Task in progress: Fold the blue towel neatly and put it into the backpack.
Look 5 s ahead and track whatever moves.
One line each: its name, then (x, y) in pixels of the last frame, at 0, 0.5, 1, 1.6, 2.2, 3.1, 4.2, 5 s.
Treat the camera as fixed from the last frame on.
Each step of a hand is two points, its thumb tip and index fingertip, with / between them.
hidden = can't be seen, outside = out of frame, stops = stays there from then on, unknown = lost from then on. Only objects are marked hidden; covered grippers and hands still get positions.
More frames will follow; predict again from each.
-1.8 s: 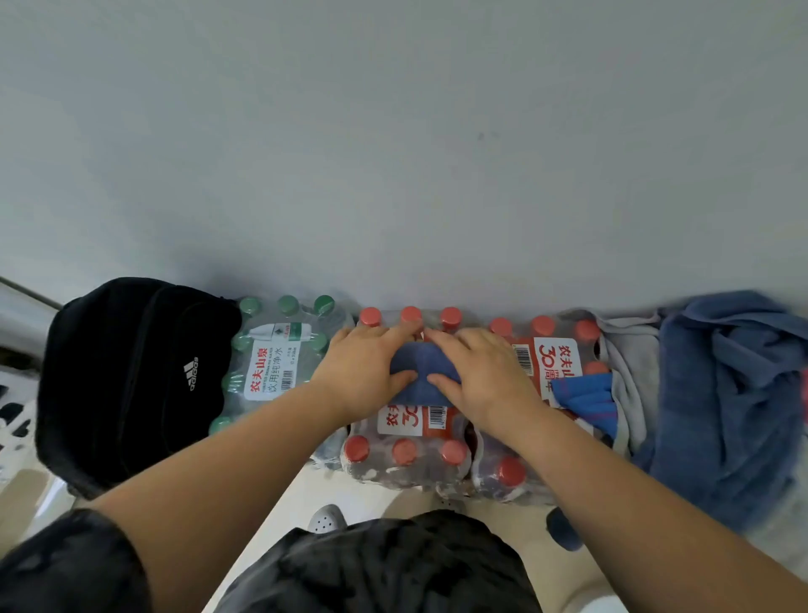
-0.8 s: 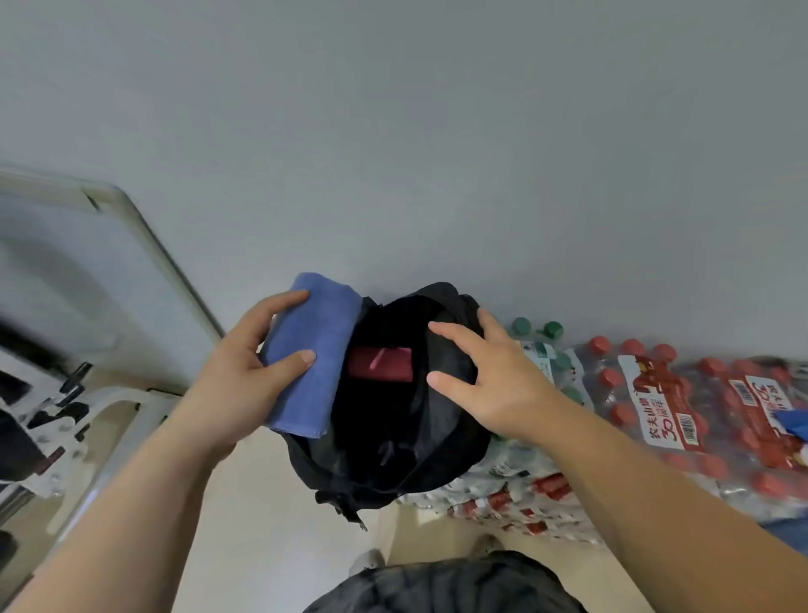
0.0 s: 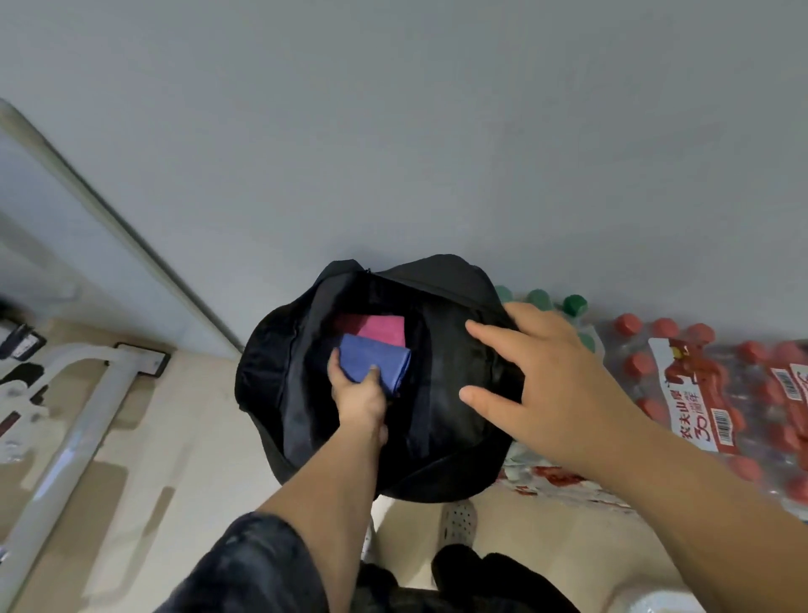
blue towel: (374, 361) (374, 370) (367, 368) (473, 432) hidden hidden hidden hidden
blue towel: outside outside outside outside outside outside (732, 473) (731, 483)
black Adidas backpack: (379, 379) (385, 374) (379, 372) (371, 362) stops
left hand: (375, 366)/(339, 345) (374, 386)/(373, 362) (385, 403)/(388, 359) (686, 369)/(657, 308) outside outside outside (764, 381)/(751, 403)
right hand: (463, 388)/(466, 314) (479, 387)/(477, 323) (484, 376)/(479, 326) (640, 411)/(636, 357) outside outside outside outside

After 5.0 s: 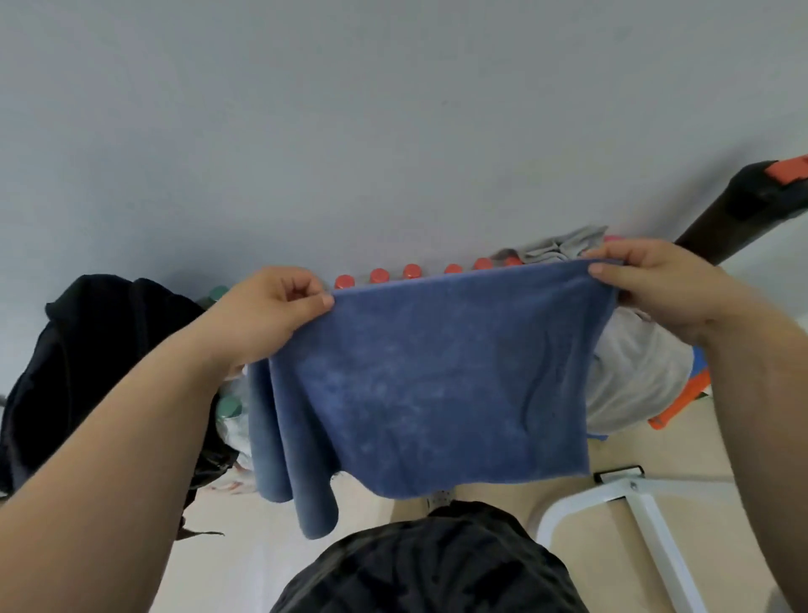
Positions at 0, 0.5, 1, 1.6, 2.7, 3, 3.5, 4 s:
blue towel: (423, 386) (434, 330) (435, 327) (437, 328) (401, 326) (425, 321) (417, 326) (370, 331)
left hand: (332, 298)/(321, 318) (355, 252)/(349, 262) (431, 326)/(399, 290) (408, 314)/(378, 284) (256, 305)/(253, 296) (309, 376)/(314, 367) (269, 389)/(266, 376) (270, 365)/(257, 343)
right hand: (587, 271)/(570, 273) (528, 242)/(530, 244) (456, 321)/(467, 277) (467, 314)/(471, 273) (390, 357)/(369, 319) (342, 328)/(329, 304) (319, 339)/(330, 332) (294, 226)/(286, 226)

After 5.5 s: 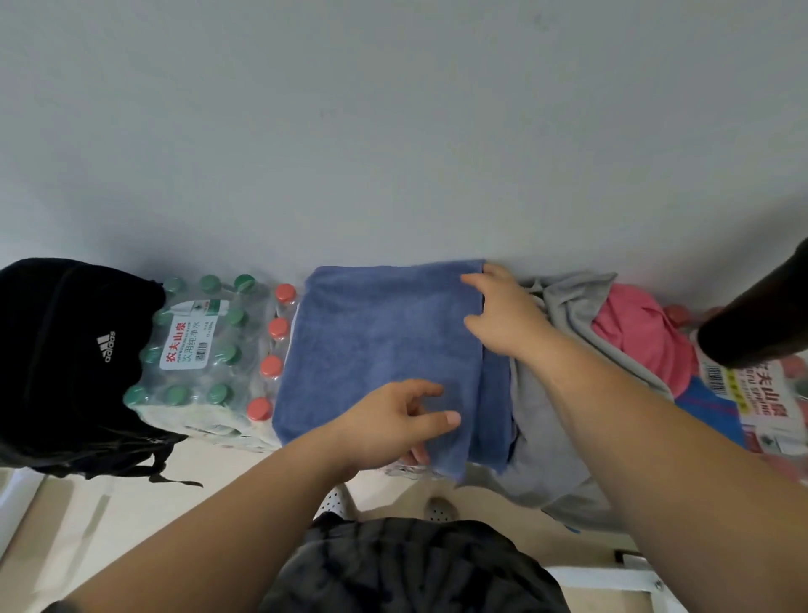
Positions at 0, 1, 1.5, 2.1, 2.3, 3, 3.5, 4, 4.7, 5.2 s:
blue towel: (391, 360) (386, 364) (272, 370) (245, 360) (253, 357) (262, 358) (269, 353) (278, 360) (291, 367) (254, 379)
left hand: (452, 421)/(443, 393) (281, 432)/(261, 449) (158, 442)/(138, 439) (216, 406)/(186, 416) (289, 405)/(255, 419) (316, 420)/(304, 428) (316, 400)/(307, 406) (331, 382)/(328, 394) (221, 307)/(221, 281) (175, 330)/(186, 323)
right hand: (470, 319)/(467, 281) (267, 346)/(302, 312) (161, 356)/(204, 311) (271, 332)/(297, 309) (338, 332)/(354, 317) (339, 345)/(341, 308) (348, 289)/(344, 277) (363, 329)/(372, 316) (359, 289)/(370, 285) (349, 314)/(340, 306)

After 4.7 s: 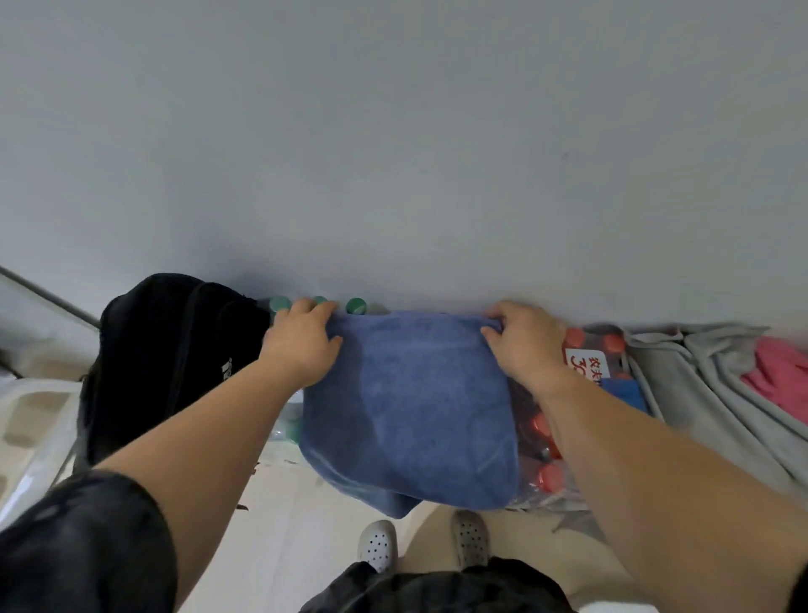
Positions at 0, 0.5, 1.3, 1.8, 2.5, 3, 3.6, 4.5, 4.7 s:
blue towel: (410, 404) (409, 426) (437, 480) (522, 519) (573, 539) (533, 552) (438, 437) (445, 371) (440, 394)
left hand: (337, 336)/(330, 305) (304, 362)/(324, 358) (311, 413)/(338, 419) (395, 466)/(375, 455) (430, 481)/(431, 490) (363, 498)/(398, 469) (325, 362)/(328, 360) (359, 287)/(358, 279) (346, 315)/(349, 311)
right hand: (485, 325)/(492, 320) (519, 361)/(520, 355) (611, 463)/(618, 458) (686, 478)/(688, 484) (760, 488)/(748, 489) (714, 567)/(676, 561) (549, 375)/(539, 370) (569, 303)/(563, 295) (573, 335)/(561, 323)

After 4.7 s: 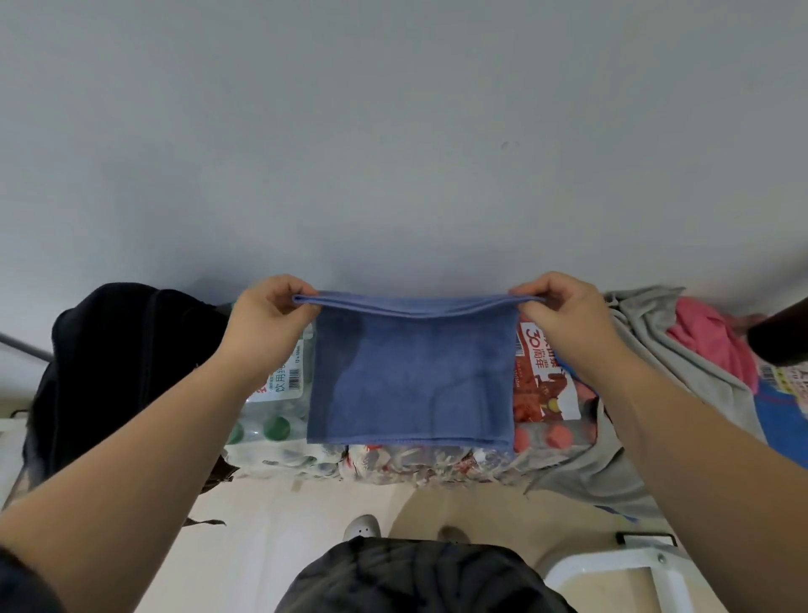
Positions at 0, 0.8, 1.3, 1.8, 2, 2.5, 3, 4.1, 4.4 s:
blue towel: (412, 373) (418, 390) (425, 392) (484, 384) (488, 380) (484, 380) (482, 382) (560, 374) (556, 376)
left hand: (315, 307)/(317, 302) (316, 371)/(301, 343) (327, 361)/(323, 361) (354, 333)/(359, 323) (370, 345)/(375, 325) (410, 400)/(385, 371) (397, 375)/(388, 358) (597, 371)/(593, 335) (547, 365)/(551, 338)
right hand: (526, 306)/(515, 296) (491, 364)/(495, 338) (502, 362)/(504, 354) (575, 336)/(571, 331) (572, 334)/(571, 318) (478, 401)/(485, 349) (472, 411)/(477, 359) (603, 366)/(596, 348) (588, 384)/(570, 368)

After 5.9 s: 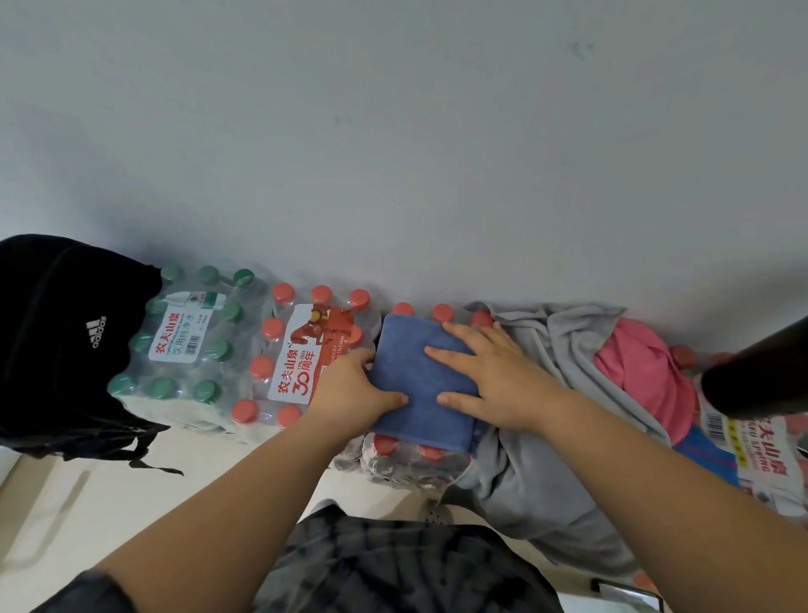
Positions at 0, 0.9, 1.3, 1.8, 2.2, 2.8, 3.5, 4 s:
blue towel: (425, 382) (425, 387) (436, 352) (433, 363) (454, 361) (451, 368) (135, 428) outside
left hand: (402, 395)/(387, 369) (394, 375)/(392, 350) (406, 334)/(408, 317) (428, 423)/(414, 351) (457, 345)/(451, 301) (449, 380)/(442, 320) (146, 412)/(148, 349) outside
right hand: (438, 397)/(428, 346) (439, 384)/(435, 334) (449, 346)/(452, 311) (456, 408)/(457, 346) (467, 386)/(456, 347) (460, 370)/(456, 326) (171, 358)/(193, 315) outside

